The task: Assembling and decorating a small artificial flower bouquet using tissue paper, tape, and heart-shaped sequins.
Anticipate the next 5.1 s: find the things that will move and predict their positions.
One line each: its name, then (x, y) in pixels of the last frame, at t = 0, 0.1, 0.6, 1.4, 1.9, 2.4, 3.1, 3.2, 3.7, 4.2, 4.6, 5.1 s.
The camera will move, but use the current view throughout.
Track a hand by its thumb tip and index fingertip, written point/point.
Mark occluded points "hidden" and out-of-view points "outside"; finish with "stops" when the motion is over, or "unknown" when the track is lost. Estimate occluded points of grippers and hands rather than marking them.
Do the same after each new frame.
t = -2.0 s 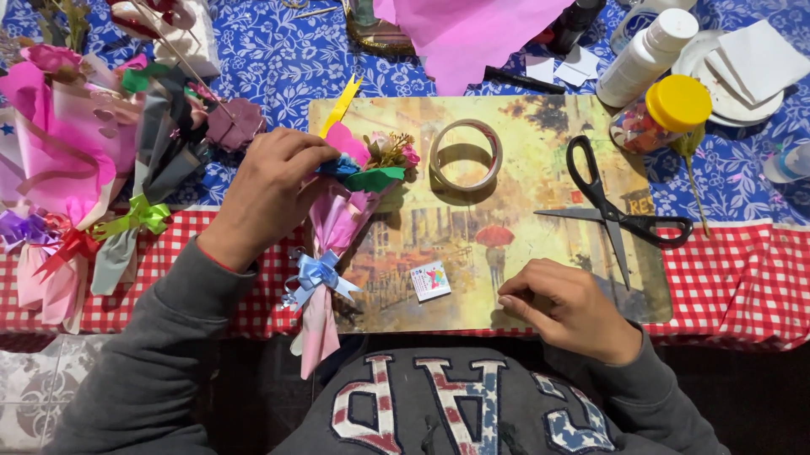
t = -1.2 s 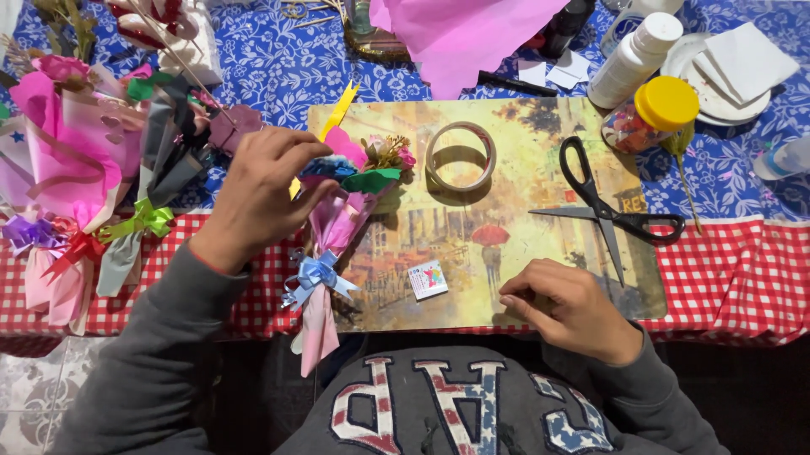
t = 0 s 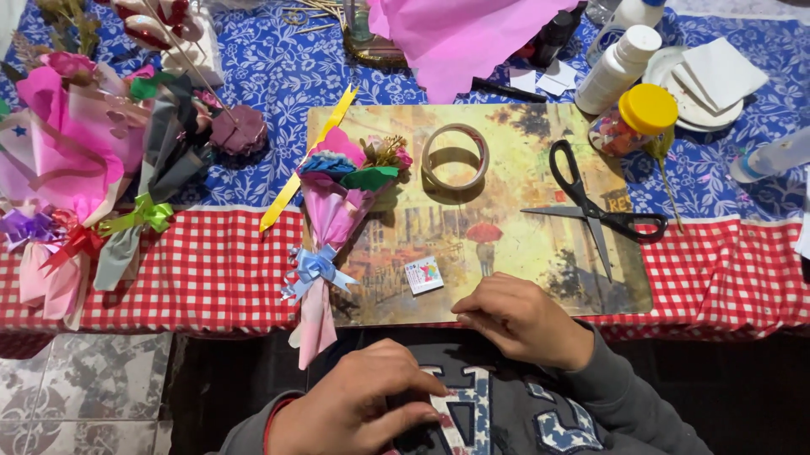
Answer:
clear plastic jar: (623, 128) (623, 128) (623, 128) (623, 128) (624, 153) (459, 372) (446, 286) (441, 281) (473, 262) (475, 228) (486, 212) (505, 188)
yellow jar lid: (649, 107) (649, 107) (649, 107) (649, 107) (648, 123) (503, 370) (585, 143) (591, 133) (592, 145) stops
heap of colorful heart sequins: (613, 135) (613, 135) (613, 135) (613, 135) (612, 172) (453, 369) (446, 284) (440, 278) (472, 258) (475, 225) (476, 232) (470, 231)
left hand: (431, 417)/(438, 393) (437, 422)/(442, 398) (442, 423)/(446, 402) (427, 420)/(435, 398) (430, 394)/(432, 362) (479, 413)/(478, 329) (480, 344)/(452, 263) (468, 318)/(430, 240) (487, 289)/(456, 217) (461, 291)/(434, 225) (461, 287)/(442, 218) (476, 288)/(482, 256)
right hand: (464, 323)/(461, 312) (465, 323)/(463, 312) (530, 330)/(507, 284) (629, 183)/(640, 184) (602, 153)/(655, 105) (476, 407)/(478, 322) (566, 156)/(578, 129) (574, 139)/(593, 112) (497, 201)/(449, 219) (472, 232)/(457, 191) (484, 208)/(475, 168) (507, 188)/(499, 143)

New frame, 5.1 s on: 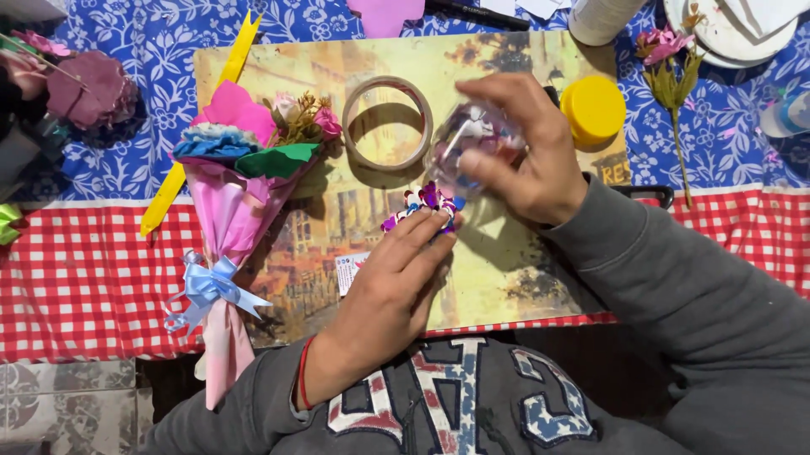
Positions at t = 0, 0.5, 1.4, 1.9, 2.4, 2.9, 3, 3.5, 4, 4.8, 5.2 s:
clear plastic jar: (473, 148) (484, 130) (495, 94) (496, 78) (493, 94) (491, 91) (491, 91) (491, 91) (510, 68) (523, 62) (523, 62)
heap of colorful heart sequins: (428, 209) (437, 196) (449, 190) (449, 196) (444, 200) (432, 207) (431, 208) (439, 204) (441, 202) (435, 206) (443, 205)
left hand: (440, 269)/(446, 232) (444, 275)/(446, 239) (457, 284)/(455, 227) (460, 280)/(430, 208) (443, 261)/(411, 204) (451, 291)/(443, 264) (465, 322)/(454, 293) (470, 345)/(455, 317) stops
right hand: (477, 147)/(468, 82) (473, 141)/(481, 77) (508, 96)/(511, 35) (490, 101)/(509, 52) (466, 139)/(530, 34) (462, 219)/(444, 196) (462, 210)/(445, 189) (486, 183)/(463, 164) (502, 104)/(515, 92) (465, 210)/(447, 173) (476, 169)/(463, 154)

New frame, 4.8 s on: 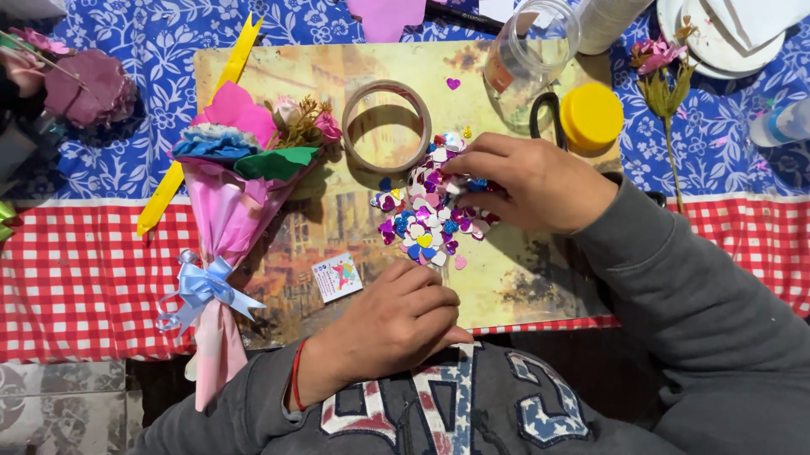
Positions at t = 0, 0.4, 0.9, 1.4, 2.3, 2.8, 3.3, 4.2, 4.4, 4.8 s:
blue glitter heart sequin: hidden hidden (483, 153) (481, 154) hidden hidden hidden (489, 131) stops
left hand: (461, 342)/(449, 319) (463, 343)/(449, 319) (462, 344)/(448, 320) (464, 344)/(450, 320) (463, 342)/(449, 319) (465, 343)/(449, 320) (464, 344)/(449, 320) (458, 298)/(446, 245) (450, 290)/(437, 230) (440, 278)/(429, 240)
right hand: (464, 209)/(447, 171) (475, 168)/(462, 152) (482, 160)/(474, 151) (499, 118)/(457, 152) (501, 123)/(505, 116) (496, 128)/(492, 118) (487, 137)/(501, 135) (472, 222)/(453, 209) (479, 205)/(455, 188) (483, 226)/(460, 217)

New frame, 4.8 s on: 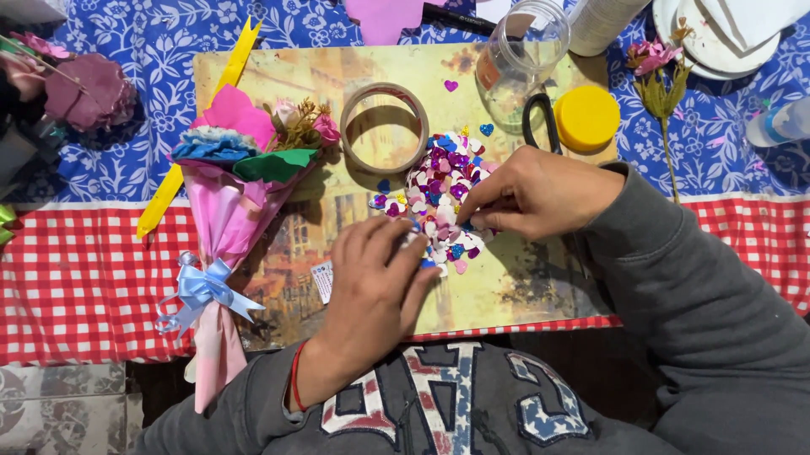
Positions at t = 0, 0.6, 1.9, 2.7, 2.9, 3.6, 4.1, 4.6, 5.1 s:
left hand: (438, 279)/(427, 240) (426, 268)/(414, 250) (416, 268)/(415, 252) (420, 266)/(415, 255) (420, 266)/(416, 255) (424, 301)/(432, 283) (442, 294)/(423, 262) (430, 281)/(423, 263) (431, 278)/(421, 268)
right hand: (481, 226)/(458, 217) (475, 220)/(464, 211) (461, 223)/(448, 202) (463, 193)/(463, 182) (473, 207)/(467, 194) (447, 289)/(444, 289) (443, 282)/(445, 283) (451, 272)/(439, 270) (448, 274)/(442, 265)

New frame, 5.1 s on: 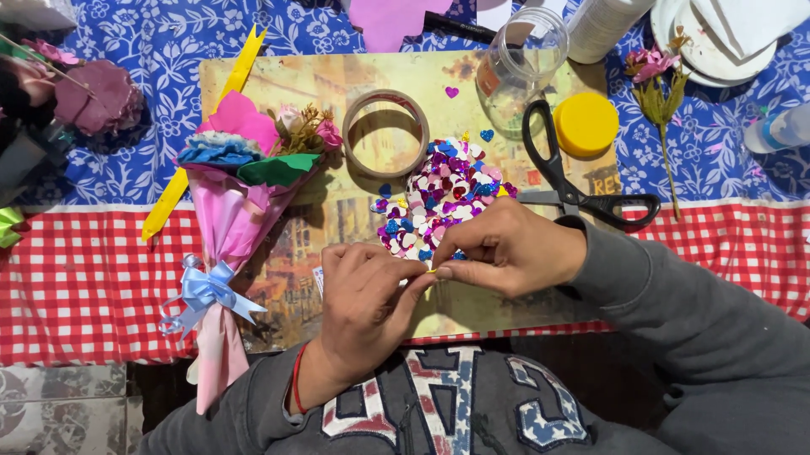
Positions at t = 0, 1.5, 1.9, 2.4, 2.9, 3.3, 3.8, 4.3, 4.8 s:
yellow heart sequin: (432, 270) (499, 142) stops
blue glitter heart sequin: hidden (503, 137) (514, 126) (509, 129) (504, 131) (499, 131) (502, 125) (500, 126) (484, 159)
left hand: (431, 280)/(421, 269) (442, 288)/(426, 277) (441, 289)/(425, 278) (442, 290)/(425, 279) (440, 291)/(426, 281) (441, 292)/(425, 281) (442, 294)/(427, 285) (443, 295)/(429, 289) (458, 337)/(428, 335)
right hand: (448, 276)/(442, 268) (510, 136)/(504, 130) (521, 120)/(506, 118) (507, 125)/(510, 118) (510, 125)/(503, 116) (509, 125)/(508, 119) (510, 119)/(514, 112) (508, 119)/(511, 114) (495, 157)/(493, 159)

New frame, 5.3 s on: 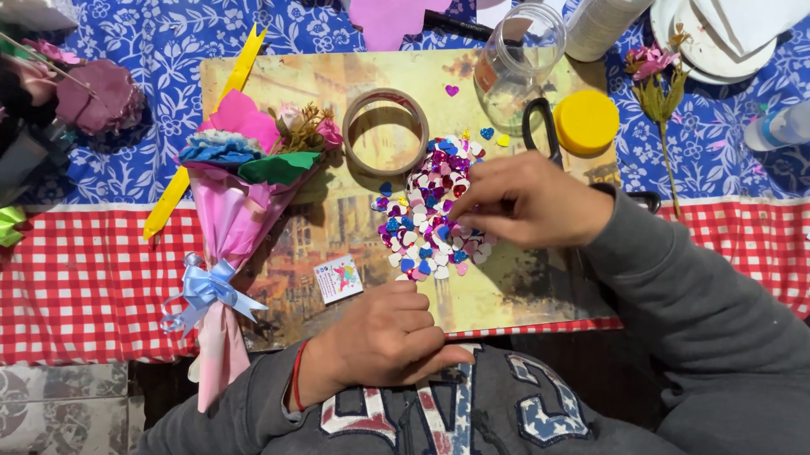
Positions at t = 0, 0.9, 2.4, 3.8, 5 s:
left hand: (465, 361)/(420, 348) (457, 309)/(452, 254) (446, 287)/(433, 241) (441, 284)/(432, 258) (447, 299)/(434, 287)
right hand: (468, 222)/(458, 213) (475, 180)/(476, 165) (499, 174)/(458, 158) (483, 207)/(483, 189) (498, 151)/(494, 146)

